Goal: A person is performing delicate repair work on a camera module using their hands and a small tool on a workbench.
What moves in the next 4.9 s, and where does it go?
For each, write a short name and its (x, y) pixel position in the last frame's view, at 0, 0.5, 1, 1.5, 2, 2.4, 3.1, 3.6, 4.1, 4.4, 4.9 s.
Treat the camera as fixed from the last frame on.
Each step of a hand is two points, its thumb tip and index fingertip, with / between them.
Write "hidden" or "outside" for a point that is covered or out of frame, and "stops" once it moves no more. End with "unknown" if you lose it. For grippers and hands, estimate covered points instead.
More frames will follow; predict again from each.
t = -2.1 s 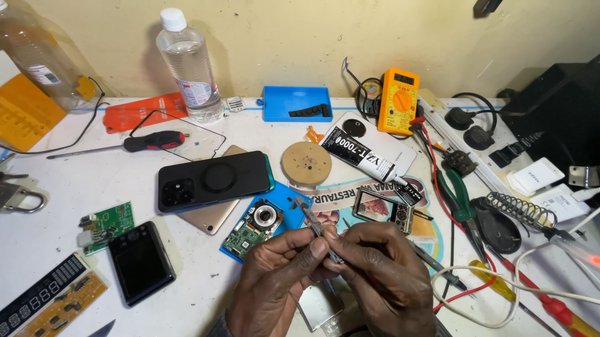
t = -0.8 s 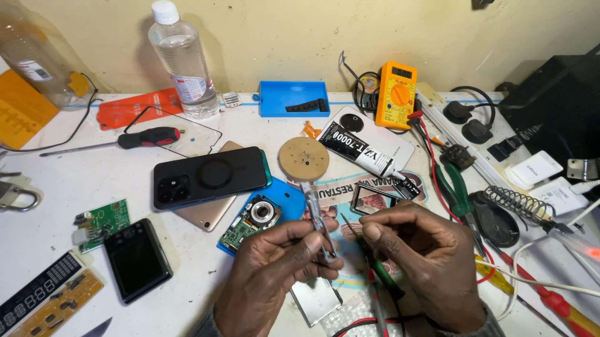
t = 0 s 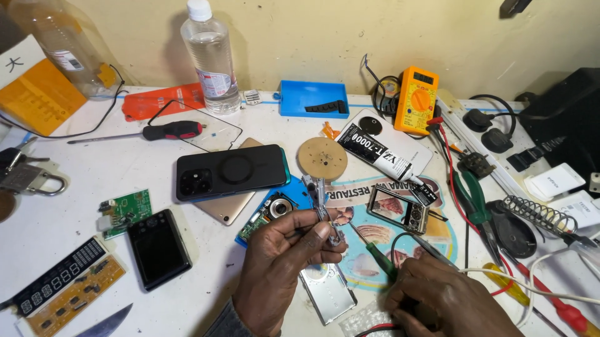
grey camera frame strip: (322, 210) (326, 213) (335, 218) (345, 224) (345, 223) (346, 223) (349, 225) (352, 226) (352, 226) (356, 225) (351, 229)
left hand: (327, 224)/(338, 213) (331, 227)/(341, 212) (339, 235)/(341, 227) (350, 243)/(359, 231) (350, 243)/(366, 228) (353, 243)/(365, 229) (355, 246)/(355, 235) (359, 251)/(358, 240) (358, 250)/(361, 235) (365, 252)/(367, 234) (370, 263)/(360, 245)
right hand: (394, 311)/(392, 304) (391, 315)/(393, 311) (396, 301)/(397, 300) (393, 280)/(392, 270) (374, 262)/(373, 251) (368, 262)/(368, 253) (366, 268)/(356, 253) (374, 262)/(375, 252) (377, 262)/(377, 255) (378, 260)/(382, 254) (386, 257)/(391, 253)

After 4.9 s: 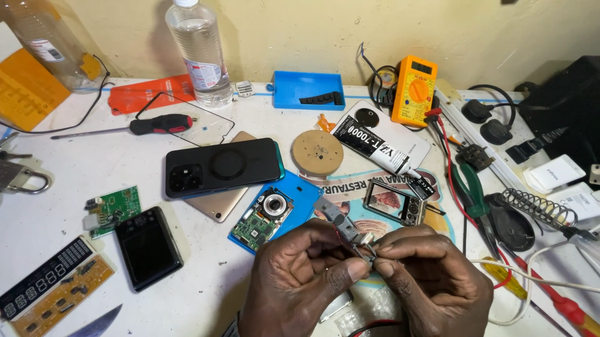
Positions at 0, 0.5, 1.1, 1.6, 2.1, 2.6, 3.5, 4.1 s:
grey camera frame strip: (345, 228) (341, 234) (336, 227) (342, 227) (343, 234) (356, 242) (355, 243) (343, 234)
left hand: (364, 265)/(354, 246) (365, 261)/(348, 250) (359, 261)/(344, 249) (356, 251)/(354, 245) (357, 254)/(335, 222) (371, 272)/(353, 236) (366, 258)/(354, 239) (352, 245)/(351, 238)
right hand: (381, 258)/(387, 254) (384, 259)/(385, 253) (382, 260)/(381, 254) (381, 266)/(374, 259) (389, 265)/(383, 257) (391, 262)/(385, 257) (387, 266)/(381, 260) (383, 271)/(374, 267)

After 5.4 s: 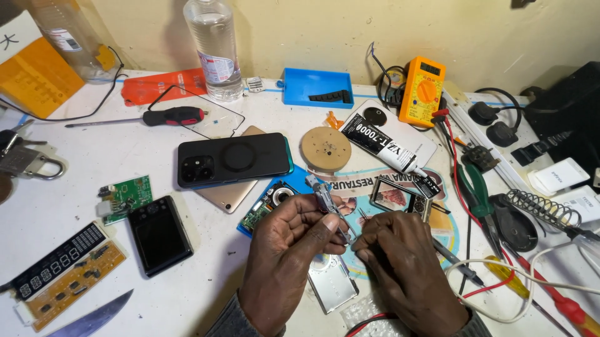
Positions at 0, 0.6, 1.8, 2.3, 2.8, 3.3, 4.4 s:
grey camera frame strip: (331, 210) (330, 207) (315, 197) (310, 191) (391, 193) (337, 178) (330, 177)
black and white glue tube: (380, 144) (380, 142) (304, 193) (301, 188) (367, 174) (489, 204) (481, 232)
white glue cap: (421, 173) hidden (374, 221) (396, 210) hidden hidden hidden
left hand: (334, 216)/(336, 220) (330, 213)/(332, 213) (321, 206)/(325, 194) (316, 200)/(320, 188) (407, 209)/(402, 205) (348, 188)/(346, 173) (344, 188)/(343, 170)
right hand: (363, 253)/(358, 248) (419, 173)/(422, 172) (367, 228)/(364, 225) (384, 218)/(391, 202) (382, 211)/(375, 184) (445, 202)/(459, 198) (424, 217)/(441, 223)

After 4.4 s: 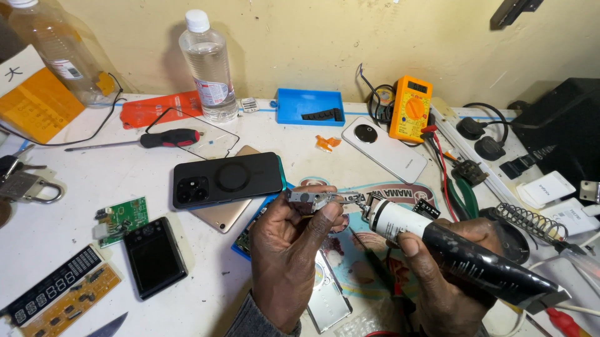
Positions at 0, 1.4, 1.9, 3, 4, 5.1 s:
grey camera frame strip: (317, 198) (315, 200) (325, 203) (325, 207) (327, 223) (332, 224)
black and white glue tube: (459, 251) (351, 178) stops
left hand: (330, 209)/(330, 191) (316, 208)/(320, 194) (321, 210)/(327, 200) (322, 213)/(328, 201) (337, 223)/(350, 215) (348, 227)/(336, 231)
right hand: (408, 235)/(426, 240) (346, 174)/(367, 164) (355, 273)/(348, 269) (349, 275)/(349, 268) (386, 239)/(386, 233) (367, 255)/(364, 251)

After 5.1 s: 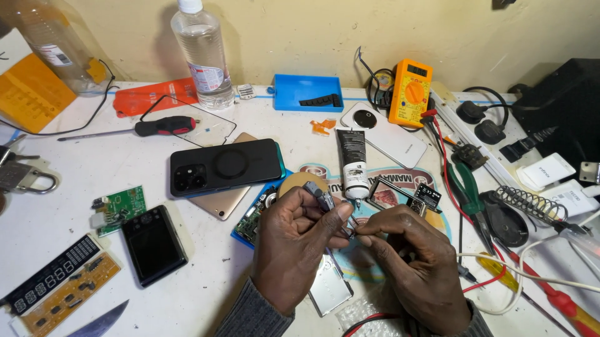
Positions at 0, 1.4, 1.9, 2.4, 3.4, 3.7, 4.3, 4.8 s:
left hand: (347, 209)/(335, 215) (350, 211)/(346, 207) (352, 229)/(333, 219) (348, 223)/(343, 198) (351, 223)/(344, 199) (350, 223)/(344, 200) (348, 221)/(340, 203) (350, 224)/(342, 206)
right hand: (366, 237)/(363, 233) (363, 240)/(364, 237) (374, 235)/(378, 230) (369, 234)/(371, 226) stops

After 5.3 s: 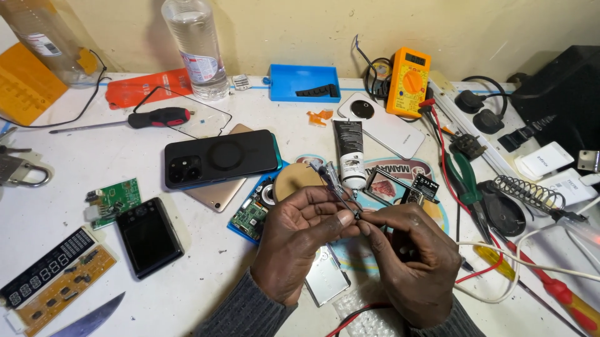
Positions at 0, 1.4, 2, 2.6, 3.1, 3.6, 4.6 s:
left hand: (348, 216)/(342, 198) (359, 215)/(354, 204) (361, 217)/(355, 202) (355, 212)/(348, 207) (345, 206)/(347, 202) (350, 210)/(345, 209) (352, 213)/(350, 203)

